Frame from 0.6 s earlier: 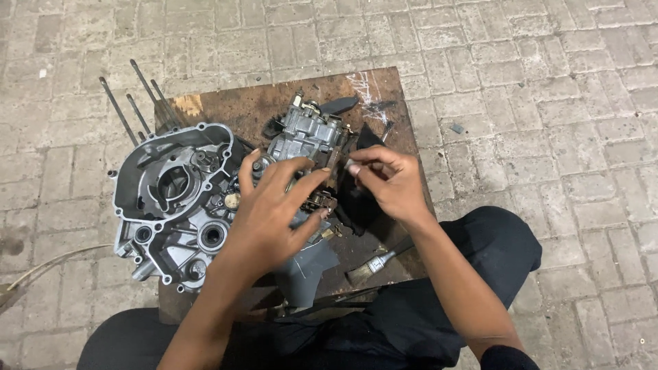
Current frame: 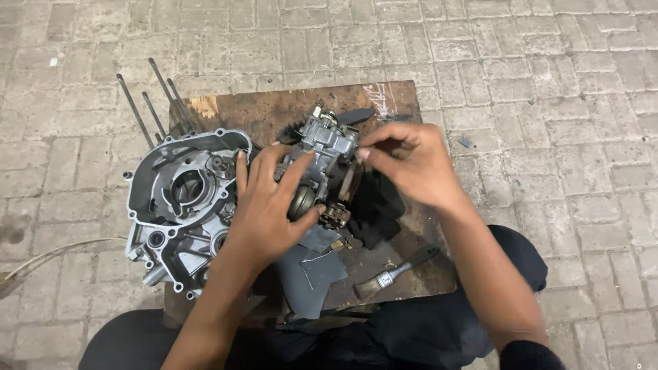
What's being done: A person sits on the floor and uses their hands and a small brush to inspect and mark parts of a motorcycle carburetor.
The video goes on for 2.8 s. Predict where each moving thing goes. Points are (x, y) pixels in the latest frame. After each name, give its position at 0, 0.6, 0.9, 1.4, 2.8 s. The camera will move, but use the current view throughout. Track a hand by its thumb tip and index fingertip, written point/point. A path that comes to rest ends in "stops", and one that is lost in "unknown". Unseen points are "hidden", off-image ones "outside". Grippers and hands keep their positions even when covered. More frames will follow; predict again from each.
small piece of sandpaper: (361, 153) (361, 167) (358, 177) (362, 176) (358, 180)
right hand: (362, 155)/(360, 145) (362, 168)/(366, 160) (358, 176)/(360, 171) (362, 175)/(365, 169) (353, 179)/(359, 178)

